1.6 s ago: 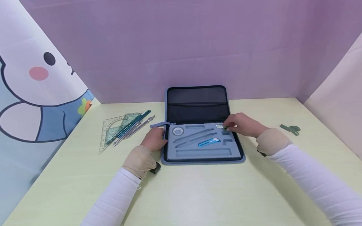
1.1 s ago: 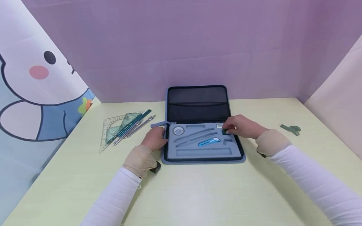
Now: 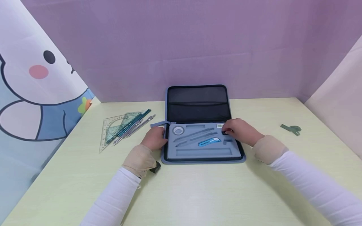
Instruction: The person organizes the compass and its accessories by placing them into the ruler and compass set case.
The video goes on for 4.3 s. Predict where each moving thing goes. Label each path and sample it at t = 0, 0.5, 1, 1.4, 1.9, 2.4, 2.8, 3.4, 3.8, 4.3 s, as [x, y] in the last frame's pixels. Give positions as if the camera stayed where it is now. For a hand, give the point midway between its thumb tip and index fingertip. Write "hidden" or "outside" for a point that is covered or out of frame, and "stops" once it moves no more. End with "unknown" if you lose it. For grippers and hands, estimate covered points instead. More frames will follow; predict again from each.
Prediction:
small green lead case: [286, 127] [286, 127] [286, 127] [286, 127] [285, 127] [284, 126] [283, 126] [282, 127] [271, 125] [257, 125]
right hand: [224, 133] [224, 133] [225, 133] [235, 131] [257, 128] [277, 124] [286, 126] [283, 127] [271, 127] [257, 127]

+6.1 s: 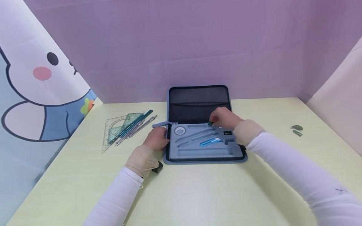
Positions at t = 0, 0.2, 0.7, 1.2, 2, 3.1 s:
small green lead case: [211, 124] [207, 124] [202, 125] stops
right hand: [211, 124] [208, 125] [203, 125] [200, 125] [200, 126] [203, 125]

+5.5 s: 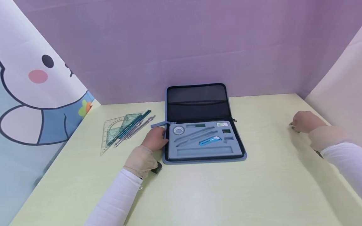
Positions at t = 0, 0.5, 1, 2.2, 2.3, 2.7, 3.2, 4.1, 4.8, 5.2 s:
small green lead case: [296, 129] [289, 127] [284, 126] [239, 121] [236, 120] [221, 119] [204, 122] [189, 126] stops

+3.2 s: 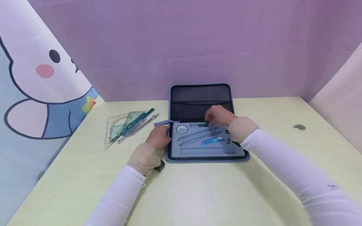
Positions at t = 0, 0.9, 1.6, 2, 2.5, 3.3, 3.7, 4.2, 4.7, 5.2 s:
small green lead case: [208, 122] [192, 126] stops
green angled compass attachment: [300, 127] [300, 127] [300, 127] [300, 127] [300, 127] [300, 127] [300, 127] [294, 127] [289, 127] [284, 127]
right hand: [208, 123] [193, 125] [193, 126] [194, 125] [218, 121] [271, 123] [296, 121] unknown

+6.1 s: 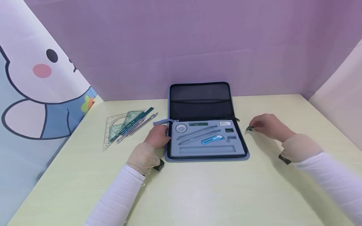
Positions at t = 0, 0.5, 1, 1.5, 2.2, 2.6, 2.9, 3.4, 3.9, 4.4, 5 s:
green angled compass attachment: [250, 129] [241, 132] [233, 136] [230, 137] stops
right hand: [252, 129] [242, 133] [236, 136] [232, 138] [232, 138] [232, 137] [232, 138] [233, 136] [241, 128] [240, 135] [242, 137]

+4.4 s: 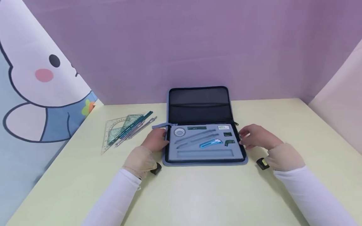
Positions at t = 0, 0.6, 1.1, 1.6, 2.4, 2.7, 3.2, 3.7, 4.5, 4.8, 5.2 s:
silver metal compass: [142, 127] [142, 127] [142, 127] [144, 127] [144, 132] [144, 133] [157, 129] [181, 136] [201, 140] stops
left hand: [165, 141] [163, 135] [138, 130] [136, 128] [141, 137] [141, 138] [152, 135] [174, 141] [193, 146] stops

